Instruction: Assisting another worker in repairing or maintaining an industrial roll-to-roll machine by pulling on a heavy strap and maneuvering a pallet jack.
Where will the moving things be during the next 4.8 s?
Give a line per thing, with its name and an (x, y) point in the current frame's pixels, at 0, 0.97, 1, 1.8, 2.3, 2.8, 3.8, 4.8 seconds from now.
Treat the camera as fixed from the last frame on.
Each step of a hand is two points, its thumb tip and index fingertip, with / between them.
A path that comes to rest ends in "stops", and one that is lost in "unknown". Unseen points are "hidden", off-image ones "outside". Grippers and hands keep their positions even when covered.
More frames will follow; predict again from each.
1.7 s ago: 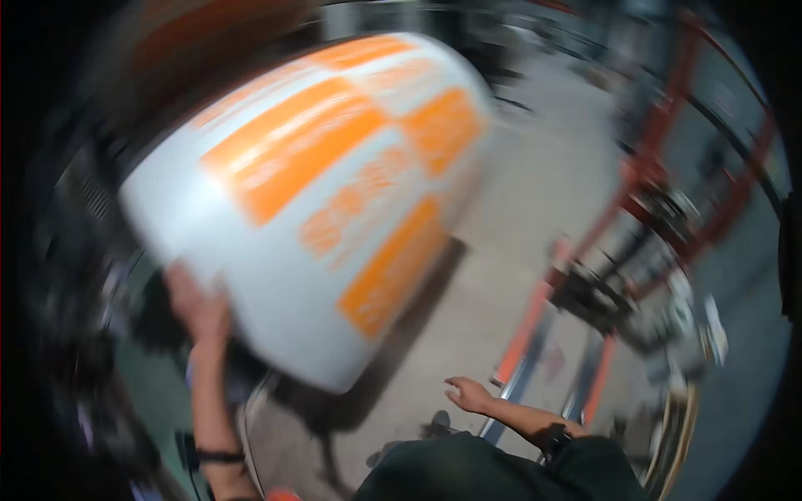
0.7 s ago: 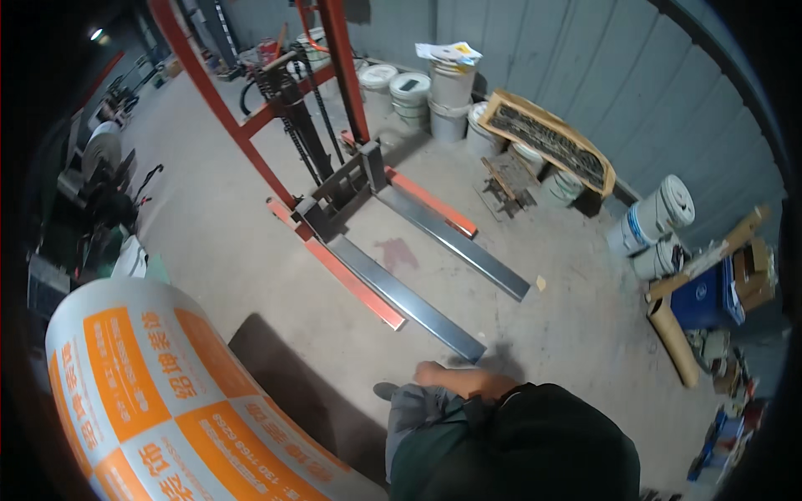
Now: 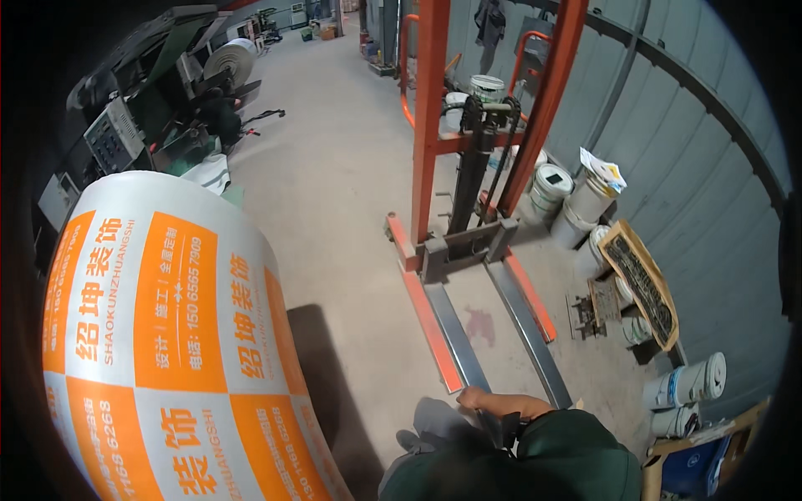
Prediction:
left hand: outside (259, 229)/(249, 226) (260, 227)/(250, 224) (248, 157)/(245, 164) (256, 180)/(260, 186) (237, 128)/(239, 134) (273, 92)/(274, 95) (244, 97)/(239, 104)
right hand: (455, 399)/(463, 402) (390, 257)/(393, 263) (385, 251)/(389, 256) (330, 155)/(332, 158) (308, 129)/(311, 131) (315, 114)/(316, 118) (326, 78)/(327, 80) (267, 82)/(268, 84)

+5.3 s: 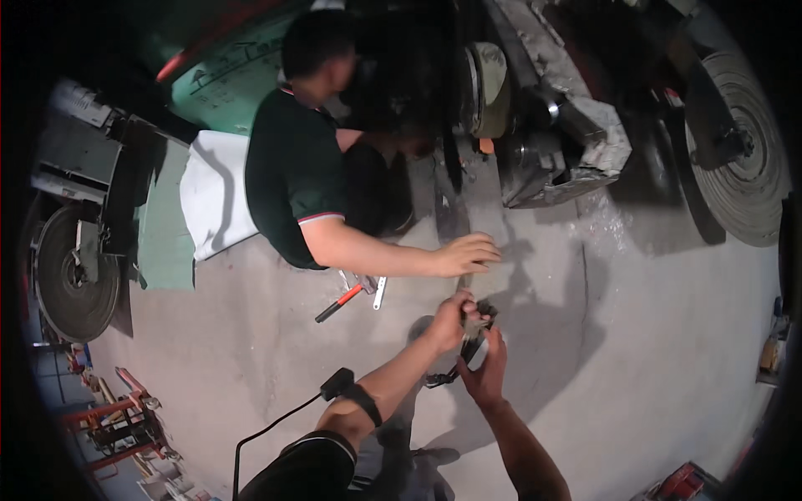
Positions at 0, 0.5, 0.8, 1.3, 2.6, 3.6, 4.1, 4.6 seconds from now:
grey-brown webbing strap: (476, 323) (495, 269) (505, 306) (527, 290) (518, 275) (474, 295) (484, 293) (483, 287)
left hand: (467, 291)/(471, 299) (475, 262)/(481, 271) (490, 271)/(497, 281) (527, 245)/(544, 254) (486, 284)/(509, 303) (459, 255)/(467, 261) (476, 267)/(477, 273) (482, 269)/(480, 275)
right hand: (461, 359)/(492, 325) (488, 335)/(518, 307) (501, 365)/(501, 354) (568, 365)/(566, 379) (528, 289)/(509, 295) (488, 357)/(488, 365) (474, 238)/(461, 247) (470, 230)/(472, 244)

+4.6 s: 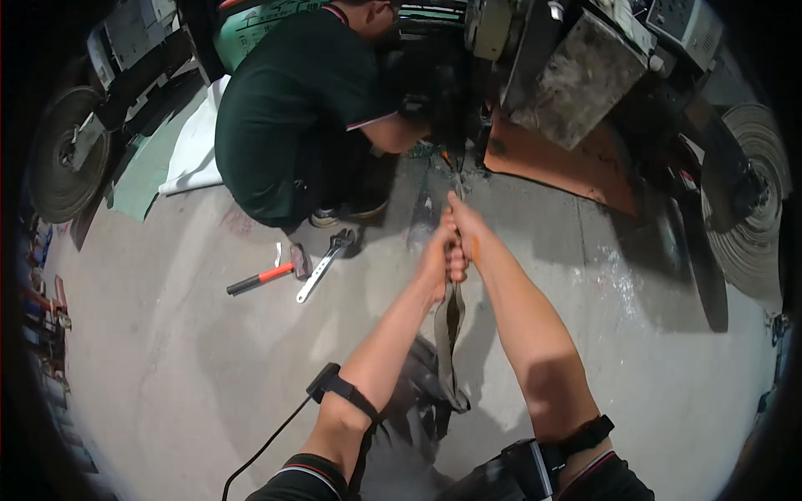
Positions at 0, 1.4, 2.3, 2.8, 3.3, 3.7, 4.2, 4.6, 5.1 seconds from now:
left hand: (457, 235)/(452, 246) (453, 218)/(461, 244) (465, 226)/(470, 251) (466, 232)/(471, 252) stops

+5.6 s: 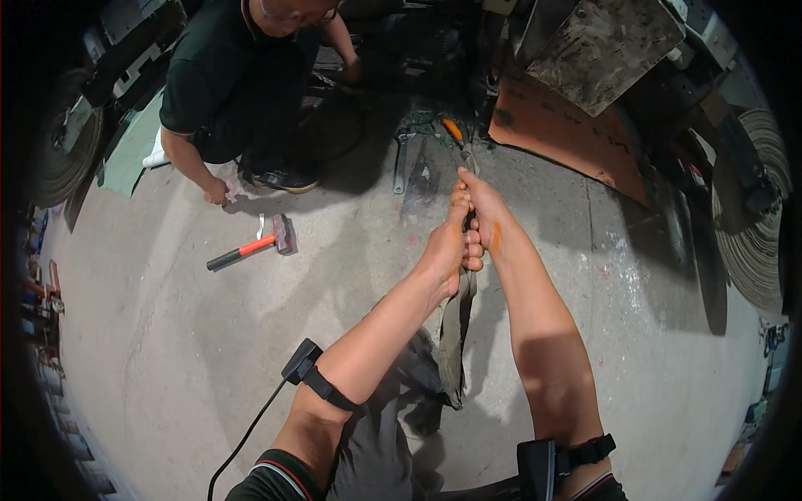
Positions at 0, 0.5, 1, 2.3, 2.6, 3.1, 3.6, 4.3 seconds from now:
grey-brown webbing strap: (456, 311) (457, 310) (456, 313) (456, 314) (457, 311) (447, 309) (449, 298) (437, 287)
left hand: (467, 205)/(472, 225) (471, 203)/(468, 225) (476, 206)/(472, 226) (476, 207)/(473, 228) (474, 207)/(471, 226) (456, 195)/(460, 222) (443, 183)/(451, 208) (426, 172)/(436, 197)
right hand: (461, 172)/(464, 188) (458, 170)/(463, 186) (462, 172)/(462, 189) (464, 171)/(465, 187) (462, 171)/(463, 187) (451, 167)/(455, 185) (442, 153)/(445, 175) (426, 149)/(431, 172)

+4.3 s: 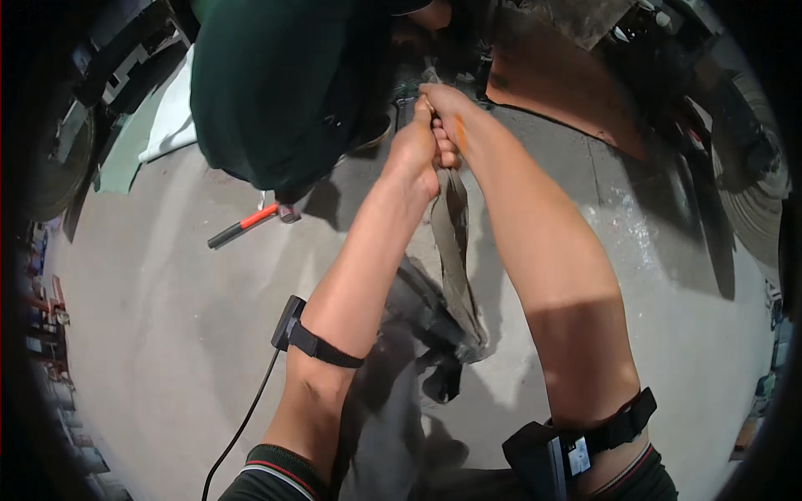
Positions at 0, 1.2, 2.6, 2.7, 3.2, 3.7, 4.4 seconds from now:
grey-brown webbing strap: (450, 228) (470, 247) (474, 251) (469, 251) stops
left hand: (431, 108)/(443, 130) (459, 125)/(471, 152) (462, 130)/(472, 156) (459, 129)/(469, 154) (459, 131)/(470, 157) (454, 128)/(463, 154) (447, 126)/(457, 151)
right hand: (428, 93)/(435, 113) (457, 111)/(461, 130) (456, 109)/(461, 127) (455, 109)/(461, 128) (455, 111)/(455, 129) (452, 109)/(457, 127) (446, 106)/(446, 122)

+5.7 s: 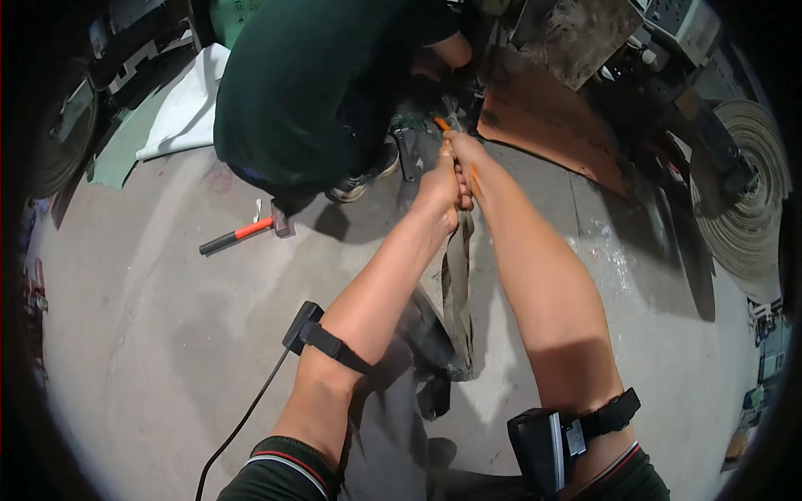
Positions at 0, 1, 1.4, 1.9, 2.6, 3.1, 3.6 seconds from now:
grey-brown webbing strap: (457, 266) (457, 263) (441, 263) (415, 265) (364, 237) (339, 230) (321, 230)
left hand: (449, 146)/(457, 169) (450, 144)/(457, 170) (460, 149)/(465, 175) (428, 148)/(432, 176) (381, 107)/(382, 135) (368, 105)/(370, 132) (344, 105)/(345, 131)
right hand: (447, 132)/(447, 149) (447, 132)/(450, 148) (454, 137)/(454, 154) (430, 139)/(428, 155) (399, 103)/(391, 118) (388, 104)/(379, 117) (369, 106)/(362, 116)

